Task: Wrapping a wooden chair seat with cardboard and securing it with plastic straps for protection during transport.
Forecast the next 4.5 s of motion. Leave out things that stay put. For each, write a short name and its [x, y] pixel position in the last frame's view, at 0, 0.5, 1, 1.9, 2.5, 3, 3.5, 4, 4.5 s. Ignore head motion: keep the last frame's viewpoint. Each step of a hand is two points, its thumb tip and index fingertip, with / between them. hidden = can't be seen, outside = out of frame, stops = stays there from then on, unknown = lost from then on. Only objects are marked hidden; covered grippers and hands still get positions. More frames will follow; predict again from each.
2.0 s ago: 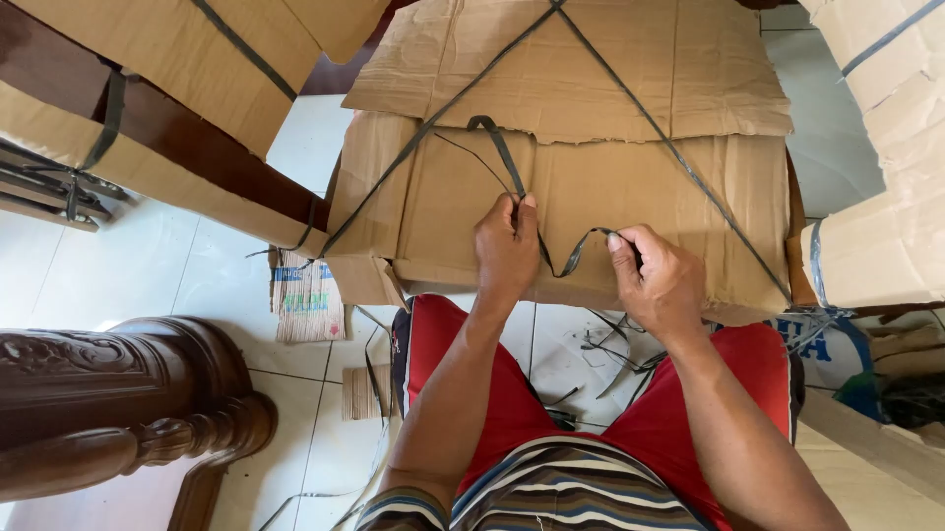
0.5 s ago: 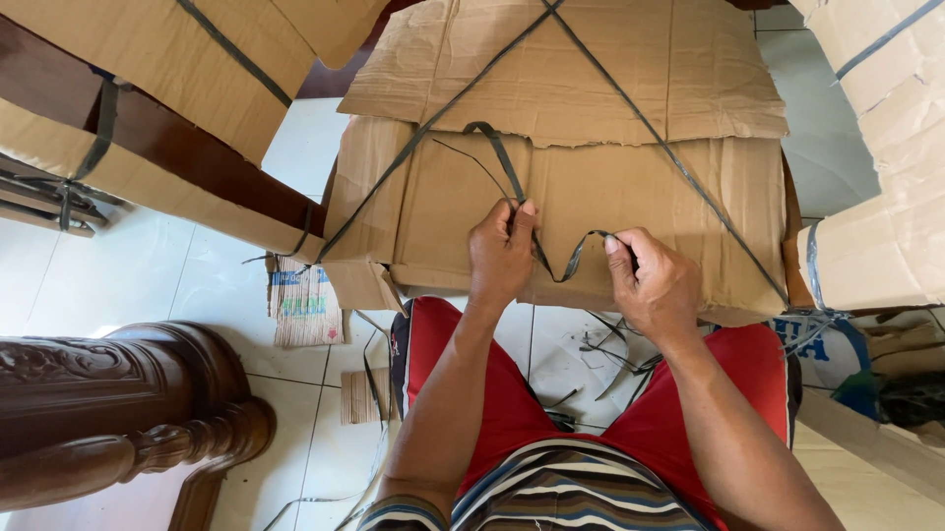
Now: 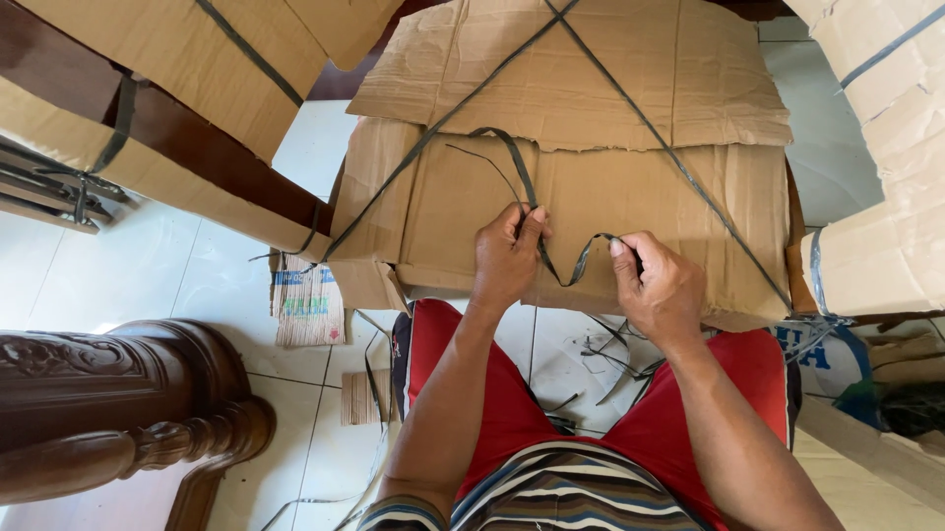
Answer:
left hand: [540, 209]/[549, 222] [537, 211]/[546, 223] [535, 212]/[544, 225] [534, 216]/[542, 232] [533, 214]/[542, 223] [534, 215]/[542, 225] [536, 216]/[542, 229] [518, 204]/[527, 207] [538, 221]/[538, 219]
right hand: [617, 244]/[619, 256] [616, 245]/[619, 253] [617, 244]/[619, 253] [615, 243]/[618, 252] [616, 244]/[616, 254] [615, 244]/[615, 254] [613, 245]/[615, 253] [653, 228]/[625, 235] [542, 250]/[542, 229]

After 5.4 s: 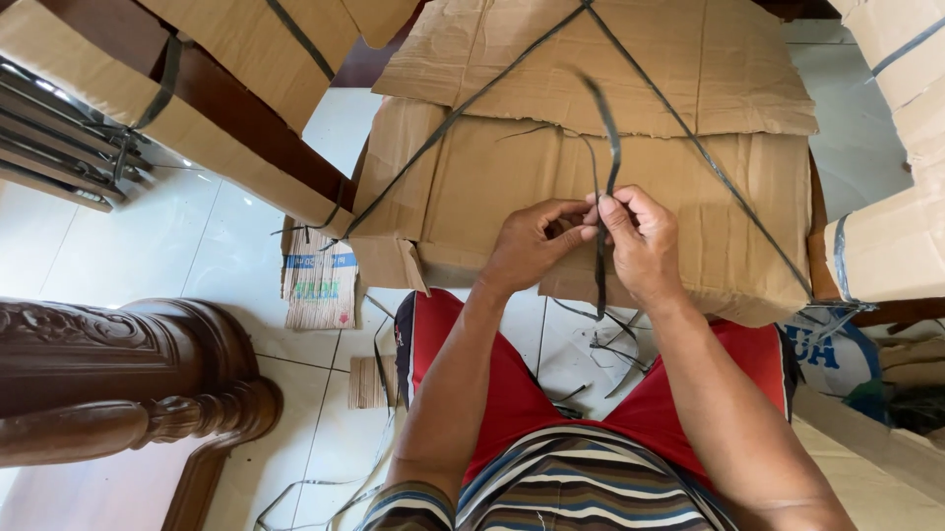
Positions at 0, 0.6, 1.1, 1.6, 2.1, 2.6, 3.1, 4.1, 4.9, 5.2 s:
black plastic strap: [601, 258] [574, 235] [567, 227] [553, 204] [564, 189] [553, 205] [555, 215] [564, 245] [479, 281] [480, 310]
left hand: [595, 227]/[593, 204] [572, 214]/[575, 224] [562, 204]/[563, 219] [561, 200]/[562, 211] [567, 200]/[562, 219] [547, 175]/[558, 181] [547, 177]/[554, 180] [512, 179]/[522, 187] [660, 356]/[660, 333] [606, 315]/[602, 310]
right hand: [603, 195]/[593, 209] [550, 126]/[537, 131] [537, 137]/[526, 138] [546, 123]/[544, 107] [556, 82]/[555, 75] [558, 151]/[555, 134] [549, 226]/[562, 190] [711, 371]/[687, 380] [651, 351]/[648, 369] [673, 338]/[658, 360]

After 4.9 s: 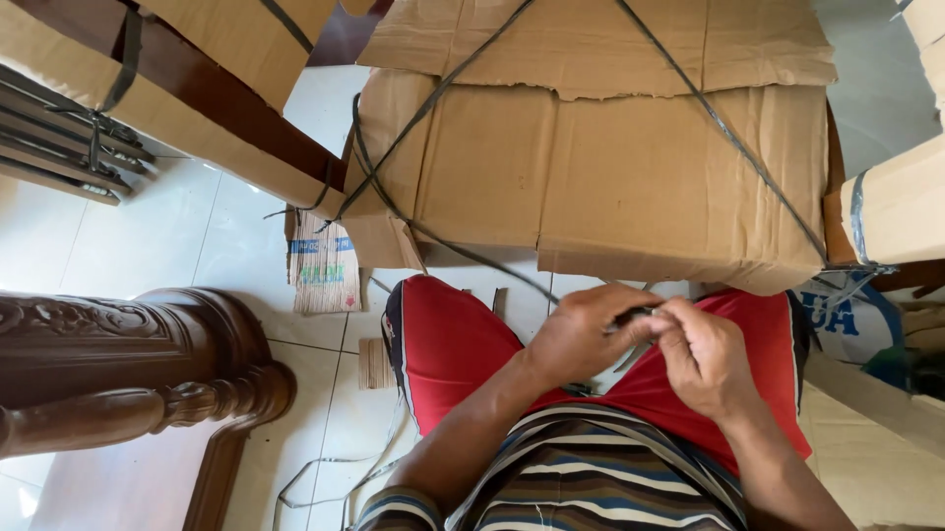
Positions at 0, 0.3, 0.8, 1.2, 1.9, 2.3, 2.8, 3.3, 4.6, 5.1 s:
black plastic strap: [472, 257] [475, 286] [479, 319] [459, 328] [467, 320] [469, 318] [471, 312] [475, 307] [473, 305] [505, 276]
left hand: [661, 326]/[662, 301] [605, 286]/[601, 280] [619, 299]/[627, 302] [602, 298]/[609, 304] [623, 313]/[614, 312] [627, 316]/[621, 315] [613, 312]/[605, 312] [614, 312]/[610, 311] [610, 302]/[610, 299] [512, 107]/[485, 80]
right hand: [654, 321]/[652, 339] [677, 306]/[661, 330] [631, 311]/[629, 325] [613, 318]/[610, 320] [626, 305]/[622, 308] [623, 300]/[617, 305] [615, 305]/[613, 296] [619, 295]/[609, 301] [624, 287]/[614, 283] [647, 181]/[648, 183]

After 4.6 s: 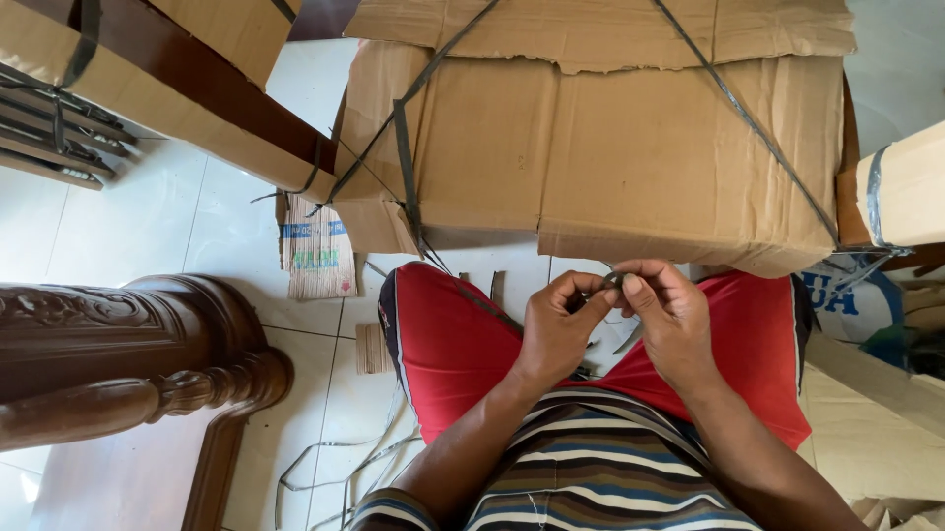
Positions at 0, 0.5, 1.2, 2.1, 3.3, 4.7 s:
black plastic strap: [472, 295] [505, 265] [581, 278] [587, 259] [583, 242] [590, 228]
torn rounded cardboard sheet: [605, 27] [605, 27] outside outside outside outside
left hand: [613, 292]/[613, 289] [512, 87]/[484, 58] outside outside outside outside
right hand: [628, 277]/[618, 272] [653, 167]/[654, 168] [655, 172]/[663, 172] [657, 178]/[661, 177] [654, 164]/[651, 162] [656, 157]/[654, 157]

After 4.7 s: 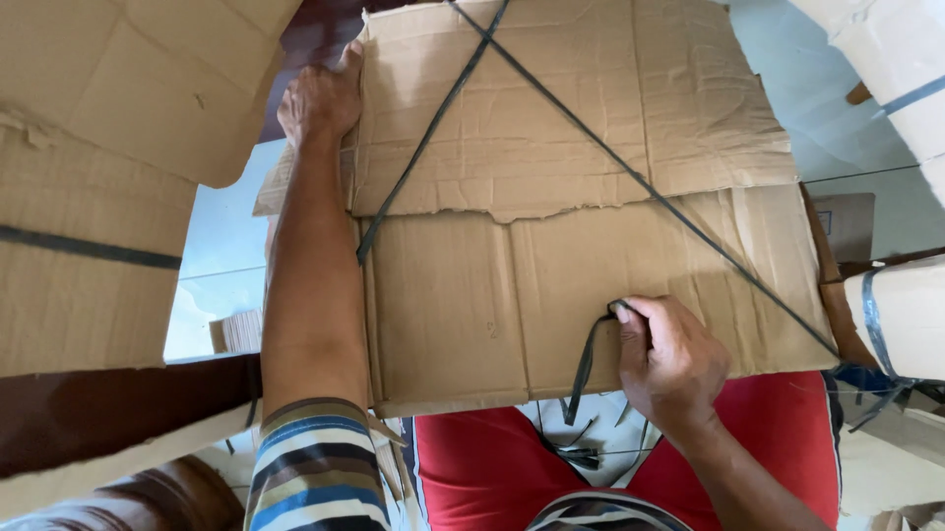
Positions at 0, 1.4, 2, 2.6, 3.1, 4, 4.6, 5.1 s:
left hand: [353, 40]/[333, 92] [343, 73]/[315, 102] [335, 58]/[314, 105] [337, 77]/[317, 102] [339, 82]/[310, 95] [339, 81]/[310, 95] [336, 61]/[325, 112] [345, 67]/[324, 106]
right hand: [629, 308]/[626, 304] [629, 311]/[628, 301] [634, 312]/[631, 301] [637, 304]/[640, 275] [654, 185]/[661, 131] [616, 41]/[681, 1] outside/[664, 12] [638, 48]/[680, 12]

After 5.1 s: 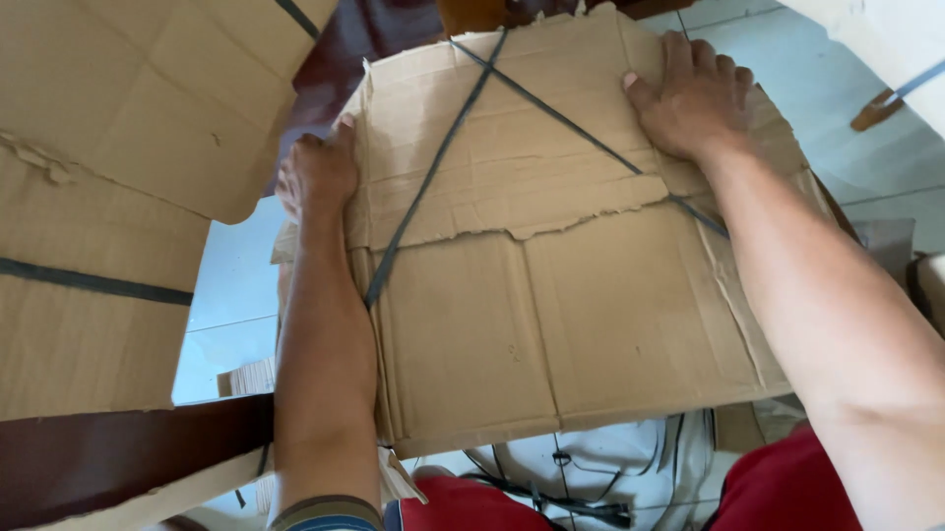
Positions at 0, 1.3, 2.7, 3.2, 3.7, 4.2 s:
left hand: [347, 113]/[328, 152] [604, 245]/[568, 174] [562, 218]/[495, 171] [565, 221]/[497, 173] [561, 233]/[501, 181] [562, 223]/[495, 173]
right hand: [630, 73]/[666, 39] [667, 71]/[694, 77] [612, 176]/[654, 114] [661, 151]/[685, 96] [766, 380]/[735, 337] outside

